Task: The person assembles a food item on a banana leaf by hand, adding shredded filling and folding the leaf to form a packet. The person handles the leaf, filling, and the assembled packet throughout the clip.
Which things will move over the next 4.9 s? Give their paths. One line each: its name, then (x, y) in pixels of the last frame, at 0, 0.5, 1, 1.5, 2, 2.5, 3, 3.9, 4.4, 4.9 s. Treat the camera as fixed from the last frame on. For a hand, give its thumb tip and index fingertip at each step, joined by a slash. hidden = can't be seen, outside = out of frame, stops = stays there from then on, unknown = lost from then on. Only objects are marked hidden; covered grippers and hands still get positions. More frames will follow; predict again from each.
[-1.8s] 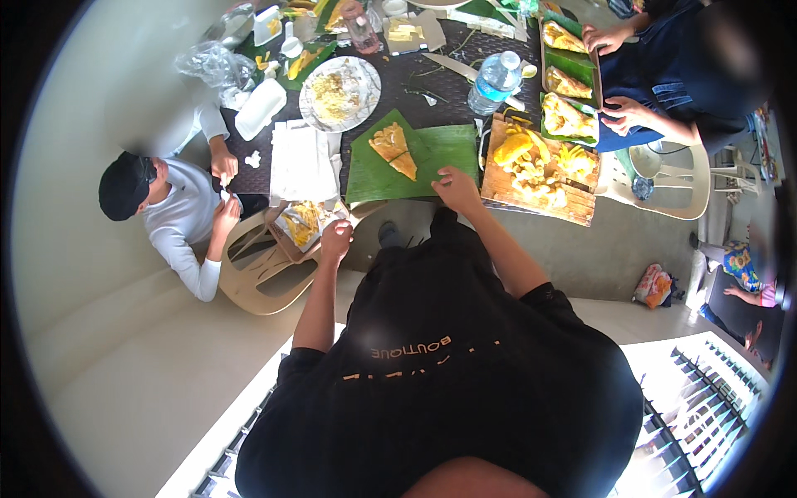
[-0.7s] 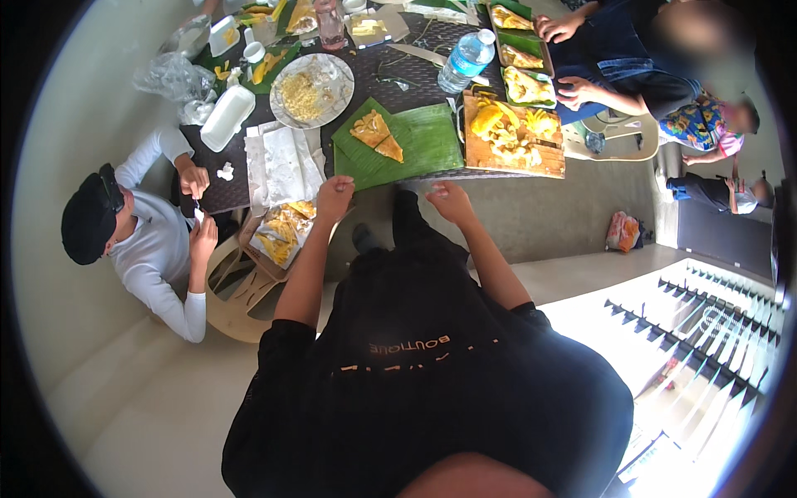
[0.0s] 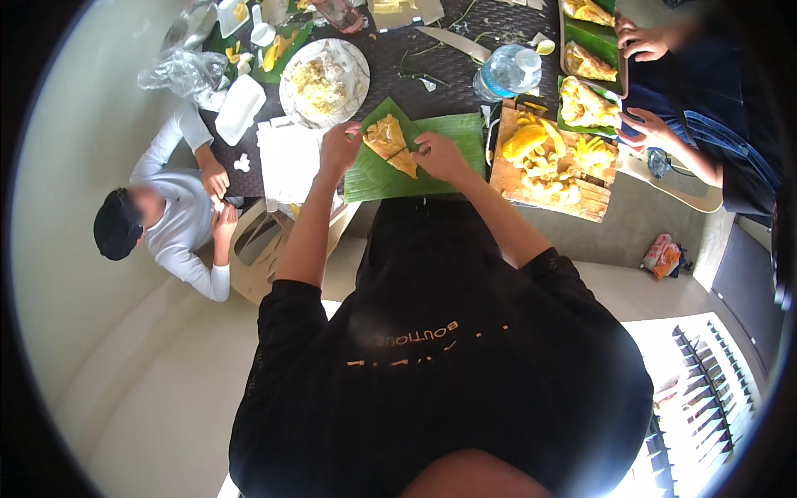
left hand: (359, 135)/(359, 126) (367, 131)/(367, 127) (369, 133)/(367, 133) (371, 130)/(371, 128) (382, 130)/(381, 126) (386, 133)/(385, 128) (378, 136)/(379, 133) (370, 135)/(369, 131) (372, 139)/(372, 137) (377, 141)/(373, 133)

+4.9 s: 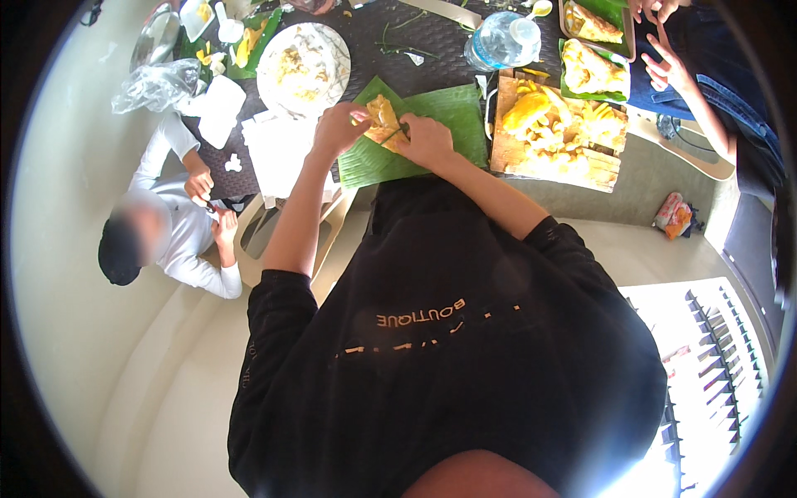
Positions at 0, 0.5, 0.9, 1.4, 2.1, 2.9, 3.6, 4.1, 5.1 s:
small yellow fruit strip: hidden hidden hidden hidden hidden (257, 32) (373, 105) (383, 110) hidden
left hand: (368, 122)/(363, 114) (372, 133)/(368, 129) (341, 120)/(339, 115) (258, 31)/(251, 37) (267, 24)/(264, 29) (258, 37)/(252, 38) (369, 113)/(373, 103) (378, 113)/(381, 105) (375, 109)/(374, 101)
right hand: (400, 141)/(405, 124) (398, 133)/(404, 122) (405, 132)/(415, 117) (408, 145)/(418, 130) (417, 145)/(425, 135) (418, 149)/(426, 140) (404, 140)/(410, 130) (396, 137)/(397, 127) (390, 132)/(392, 126)

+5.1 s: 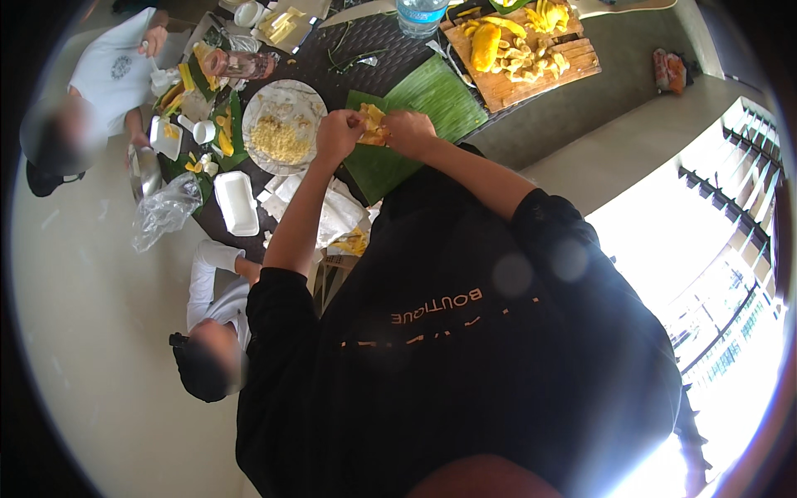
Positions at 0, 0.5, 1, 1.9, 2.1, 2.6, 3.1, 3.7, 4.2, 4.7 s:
left hand: (364, 125)/(359, 120) (365, 126)/(361, 122) (372, 126)/(370, 123) (355, 127)/(356, 125) (369, 124)/(367, 123) (374, 121)/(373, 120) (344, 131)/(343, 128) (354, 138)/(355, 136) (359, 139)/(360, 139) (366, 142)/(359, 139)
right hand: (389, 136)/(387, 131) (386, 138)/(387, 132) (385, 136)/(384, 129) (406, 117)/(405, 107) (411, 112)/(410, 102) (404, 115)/(405, 103) (405, 102)/(405, 93) (370, 99)/(366, 101) (369, 104)/(367, 107) (377, 115)/(371, 108)

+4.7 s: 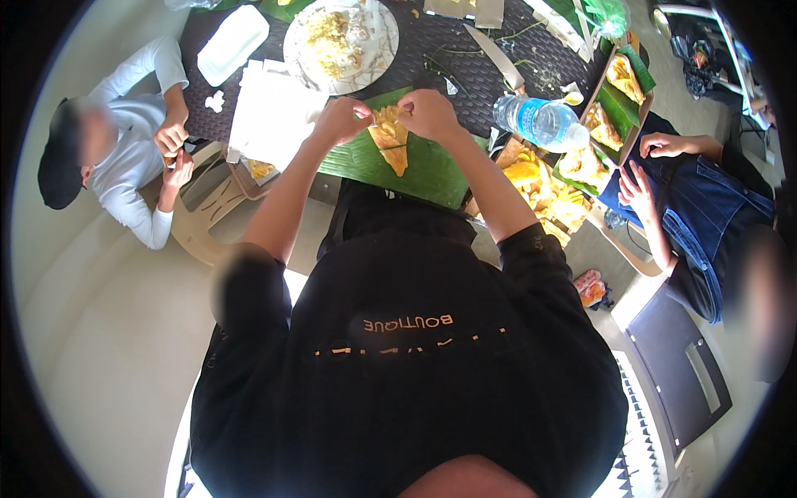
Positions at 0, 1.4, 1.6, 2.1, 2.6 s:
left hand: (369, 122)/(367, 113) (376, 140)/(373, 112) (377, 141)/(373, 113) (381, 138)/(375, 114) (383, 137)/(379, 108)
right hand: (402, 117)/(403, 107) (391, 146)/(400, 108) stops

